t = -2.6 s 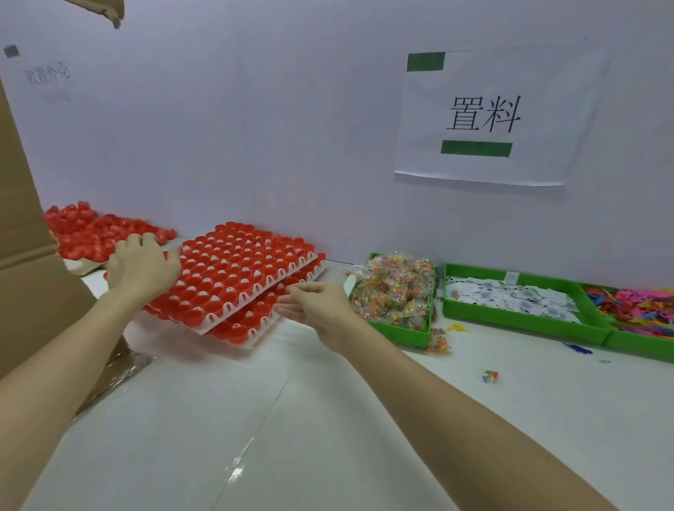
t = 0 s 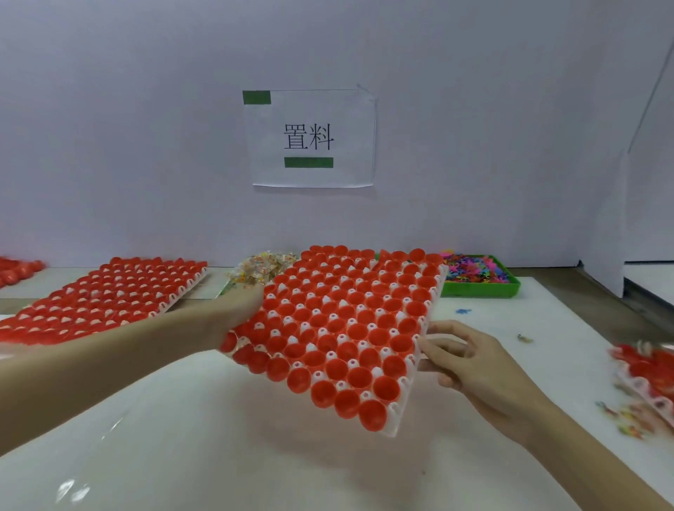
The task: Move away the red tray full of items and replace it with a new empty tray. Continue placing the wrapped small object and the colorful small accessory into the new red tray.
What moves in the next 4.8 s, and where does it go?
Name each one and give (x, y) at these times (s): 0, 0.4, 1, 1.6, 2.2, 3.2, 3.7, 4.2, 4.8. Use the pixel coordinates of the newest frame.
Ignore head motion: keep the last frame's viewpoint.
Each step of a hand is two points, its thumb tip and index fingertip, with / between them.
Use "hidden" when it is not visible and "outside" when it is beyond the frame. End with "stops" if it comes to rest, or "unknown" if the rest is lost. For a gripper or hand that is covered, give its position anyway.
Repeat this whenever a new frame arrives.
tray of red half-shell cups: (339, 321) (385, 371) (412, 382) (421, 400) (416, 382) (418, 373) (422, 369) (424, 372) (422, 381)
right hand: (420, 339)/(415, 330) (485, 407)/(469, 388) (522, 410)/(507, 400) (534, 391)/(523, 399) (494, 336)/(498, 360) (515, 339)/(495, 344) unknown

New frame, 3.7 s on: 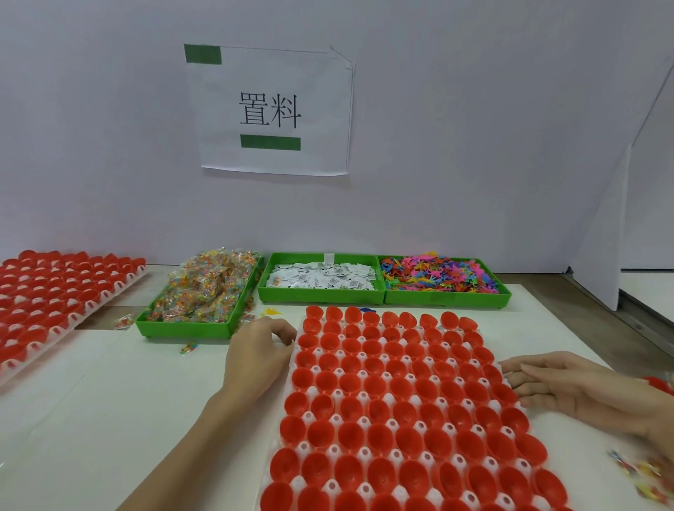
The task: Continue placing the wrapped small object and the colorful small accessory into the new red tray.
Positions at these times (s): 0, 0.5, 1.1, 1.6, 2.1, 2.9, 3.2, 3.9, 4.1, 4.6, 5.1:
tray of red half-shell cups: (398, 400) (400, 404) (399, 416) (400, 413) (404, 400) stops
left hand: (307, 338)/(298, 347) (309, 345)/(299, 350) (291, 335)/(309, 349) (285, 333)/(292, 357) (222, 311)/(225, 298) (227, 308)/(222, 309) (218, 304)/(213, 298) (274, 315)/(276, 299) (275, 314)/(284, 302) (280, 314)/(287, 309) (290, 313)/(298, 294)

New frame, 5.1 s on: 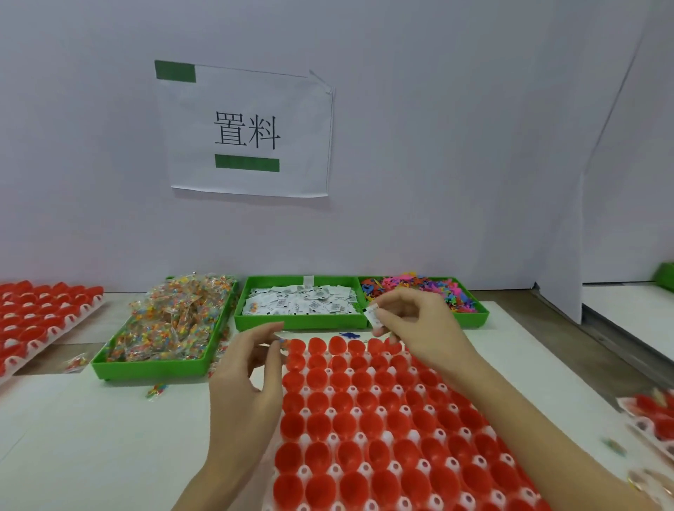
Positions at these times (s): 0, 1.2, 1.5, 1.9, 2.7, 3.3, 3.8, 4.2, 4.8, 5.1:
small clear-wrapped colorful item: hidden (359, 390) (365, 400) (337, 385) (290, 360) (333, 384) (304, 355) (293, 345) stops
small white paper packet: (373, 315) (370, 394) (372, 406) hidden hidden (335, 389) (304, 356) (293, 347) stops
small blue plastic toy: hidden hidden hidden hidden hidden (344, 352) (310, 350) (297, 334) stops
left hand: (276, 347)/(284, 326) (358, 393)/(354, 378) (362, 402)/(360, 388) (332, 382)/(340, 376) (295, 362)/(302, 354) (328, 387)/(330, 368) (303, 360)/(301, 350) (268, 353)/(281, 335) (258, 349)/(276, 328) (279, 348)/(291, 328)
right hand: (376, 310)/(372, 308) (371, 382)/(368, 382) (383, 392)/(368, 392) (416, 288)/(407, 291) (417, 298)/(419, 292) (343, 364)/(344, 356) (310, 366)/(309, 353) (295, 344)/(297, 337) (299, 332)/(302, 330) (299, 336)/(299, 332)

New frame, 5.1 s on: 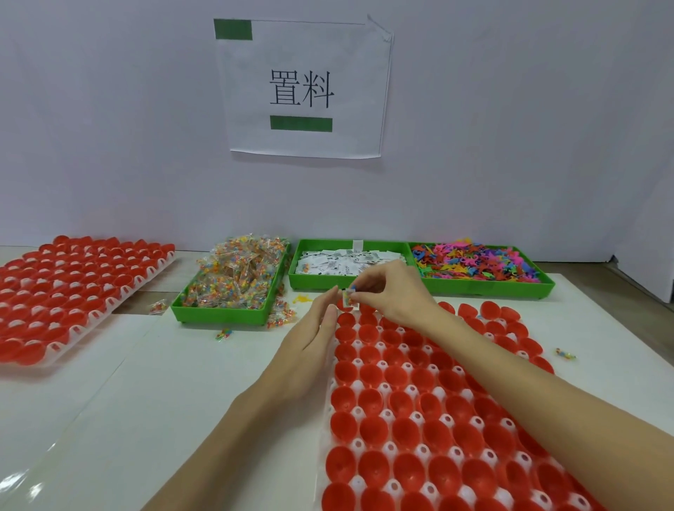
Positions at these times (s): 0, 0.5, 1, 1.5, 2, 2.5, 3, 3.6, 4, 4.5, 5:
left hand: (335, 301)/(344, 285) (333, 307)/(355, 321) (338, 310)/(358, 312) (331, 306)/(353, 320) (337, 309)/(355, 317) (335, 310)/(352, 317) (325, 298)/(345, 300) (254, 303)/(253, 304) (248, 303)/(253, 295) (317, 311)/(319, 291) (322, 313)/(327, 297)
right hand: (351, 293)/(351, 290) (347, 293)/(348, 290) (346, 298)/(345, 293) (343, 299)/(348, 296) (345, 299)/(346, 296) (340, 297)/(344, 297) (397, 262)/(390, 280) (522, 282)/(497, 298) (538, 282)/(514, 294) (432, 273)/(419, 271) (382, 272)/(391, 272)

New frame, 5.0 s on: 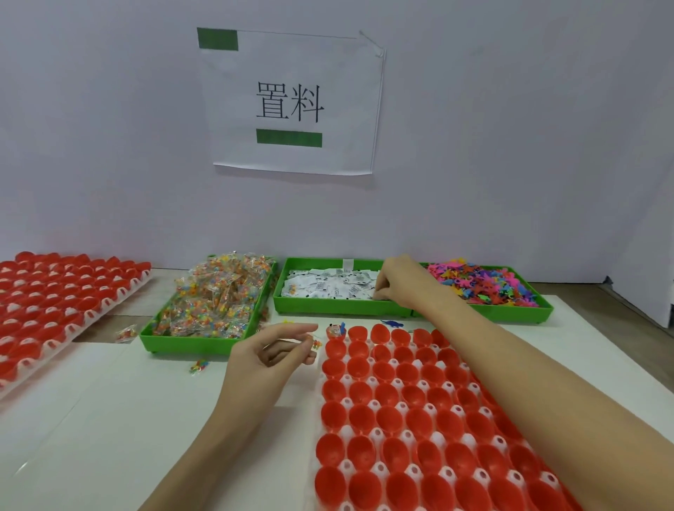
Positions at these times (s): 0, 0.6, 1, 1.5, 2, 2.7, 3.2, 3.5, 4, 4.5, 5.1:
small clear-wrapped yellow-orange item: (315, 343) (315, 342) (387, 365) (427, 391) (407, 384) (381, 364) (372, 354) (377, 358) (391, 362) (390, 360) (373, 319)
small white paper packet: hidden (382, 281) (393, 351) (421, 390) (402, 381) (377, 363) (368, 359) (376, 364) (390, 369) (388, 368) (371, 321)
small orange-red plastic toy: hidden hidden hidden hidden hidden hidden (419, 273) (387, 338) (405, 340) (396, 355) (376, 319)
left hand: (308, 344)/(314, 326) (310, 343)/(314, 331) (386, 377)/(371, 369) (426, 405)/(411, 395) (409, 395)/(410, 379) (378, 374)/(382, 362) (369, 362)/(372, 351) (379, 364)/(375, 347) (389, 373)/(383, 359) (388, 369)/(379, 359) (346, 346)/(348, 334)
right hand: (374, 295)/(383, 295) (380, 279)/(383, 283) (400, 349)/(389, 352) (427, 398)/(421, 390) (445, 346)/(438, 350) (426, 291)/(427, 287) (422, 271)/(416, 270) (398, 333)/(389, 325) (416, 344)/(400, 333) (400, 353)/(392, 353) (371, 315)/(373, 313)

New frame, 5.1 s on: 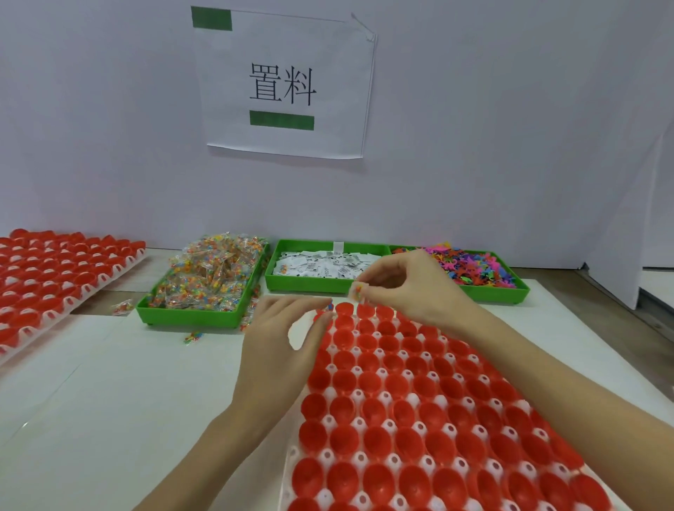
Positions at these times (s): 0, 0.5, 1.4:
small clear-wrapped yellow-orange item: (357, 292) (343, 305) hidden
small white paper packet: (355, 294) (341, 307) hidden
small orange-red plastic toy: (360, 292) (345, 305) hidden
left hand: (331, 315)/(333, 305) (348, 339)/(360, 336) (345, 337)/(362, 336)
right hand: (355, 288)/(357, 286) (338, 301)/(341, 297) (341, 299)/(337, 299)

